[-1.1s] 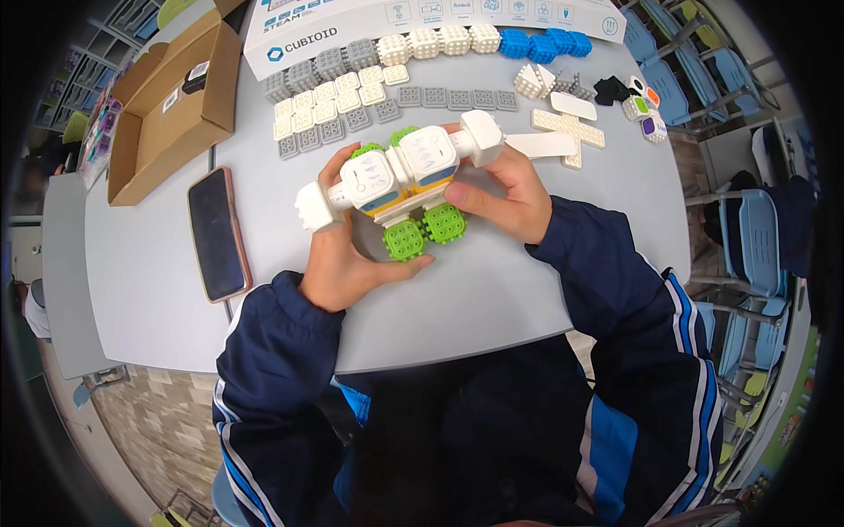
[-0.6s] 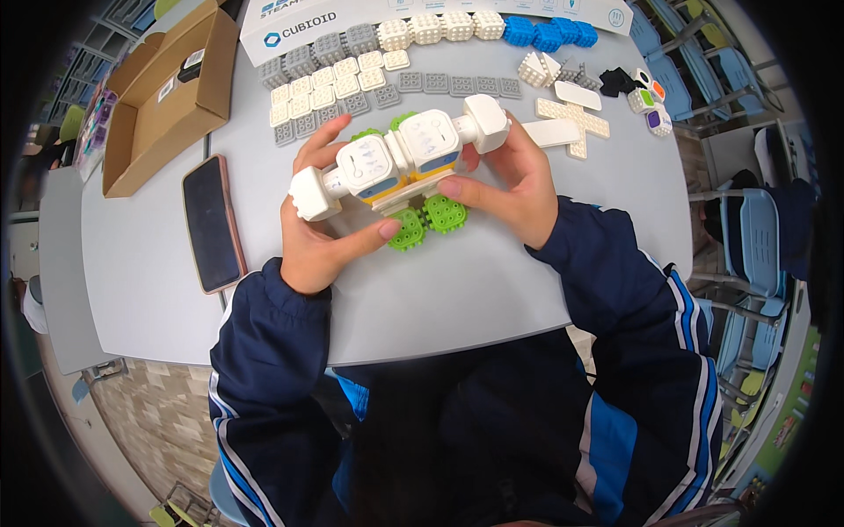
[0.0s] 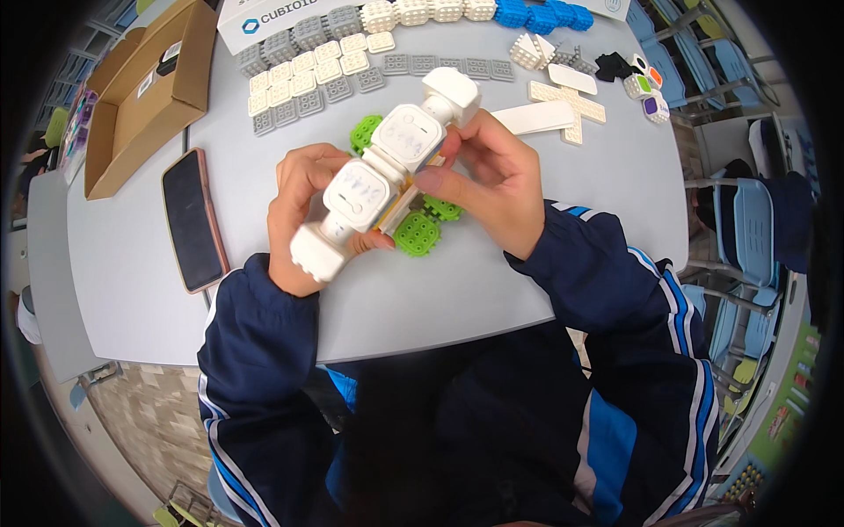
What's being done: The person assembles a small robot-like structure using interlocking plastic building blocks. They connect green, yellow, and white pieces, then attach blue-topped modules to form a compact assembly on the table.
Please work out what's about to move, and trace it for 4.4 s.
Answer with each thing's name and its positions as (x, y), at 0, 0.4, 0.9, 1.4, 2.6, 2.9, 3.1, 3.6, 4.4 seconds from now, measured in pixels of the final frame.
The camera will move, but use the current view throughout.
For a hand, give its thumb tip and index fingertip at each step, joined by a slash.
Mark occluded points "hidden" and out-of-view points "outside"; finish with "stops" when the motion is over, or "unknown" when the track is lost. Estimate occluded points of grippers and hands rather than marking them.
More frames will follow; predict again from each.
green, yellow and white block assembly: (365, 208) (369, 216) (368, 217) (376, 228) (319, 183) (332, 183) (335, 180) (328, 197) (308, 183)
green, yellow and white block assembly: (411, 148) (412, 151) (394, 142) (388, 145) (377, 137) (391, 140) (395, 143) (391, 152) (431, 125)
white rectangular studded plate: (402, 204) (405, 206) (409, 193) (414, 197) (516, 136) stops
left hand: (398, 245)/(351, 180) (402, 243)/(357, 171) (408, 235)/(364, 175) (421, 245)/(387, 182) (338, 215)/(318, 153) (363, 205)/(336, 125) (370, 193)/(331, 131) (371, 199)/(328, 155) (267, 192)/(297, 120)
right hand: (416, 187)/(439, 156) (418, 188)/(437, 158) (408, 191)/(428, 145) (410, 180)/(417, 146) (454, 219)/(436, 175) (452, 204)/(494, 63) (403, 191)/(396, 75) (372, 190)/(355, 129) (430, 67)/(382, 72)

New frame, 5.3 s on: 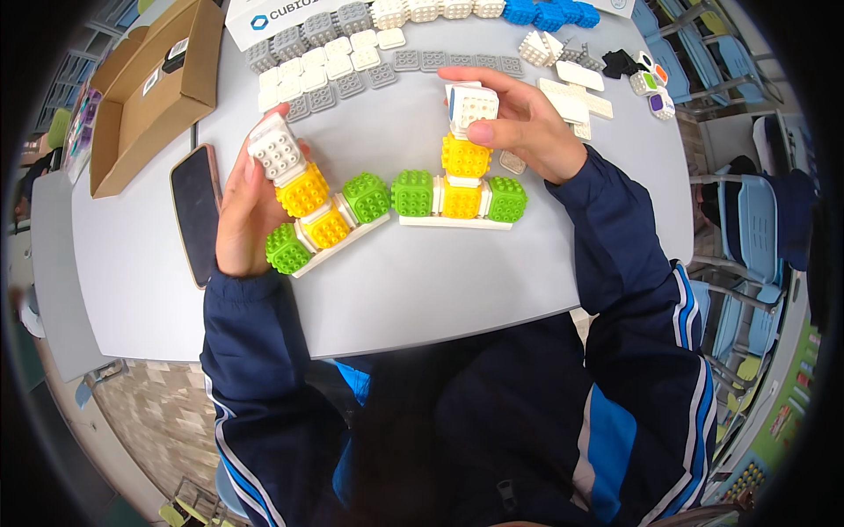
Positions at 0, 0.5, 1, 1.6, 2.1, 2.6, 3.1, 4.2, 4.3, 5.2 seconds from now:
green, yellow and white block assembly: (305, 195) (297, 186) (288, 180) stops
green, yellow and white block assembly: (466, 161) (468, 175) (463, 176) (463, 176) (463, 176) (468, 179) (468, 179) (482, 196) (476, 192) (482, 181)
small white square connector: (390, 38) (390, 38) (390, 38) (409, 48) (498, 166) (470, 175) (470, 179) (489, 206) (483, 199) (492, 185)
left hand: (244, 155)/(280, 110) (258, 139)/(264, 110) (224, 141)/(224, 126) (227, 193)/(224, 169) (434, 204)/(402, 153) (468, 197)/(411, 150) (463, 189)/(425, 161) (479, 222)/(428, 218) (473, 216)/(436, 212) (477, 203)/(453, 200)
right hand: (468, 129)/(439, 76) (459, 134)/(433, 104) (444, 49)/(420, 21) (402, 53)/(402, 35) (515, 165)/(505, 122) (480, 181)/(485, 154) (481, 174)/(479, 133) (488, 62)/(476, 62) (412, 48)/(406, 36) (380, 59)/(381, 31)

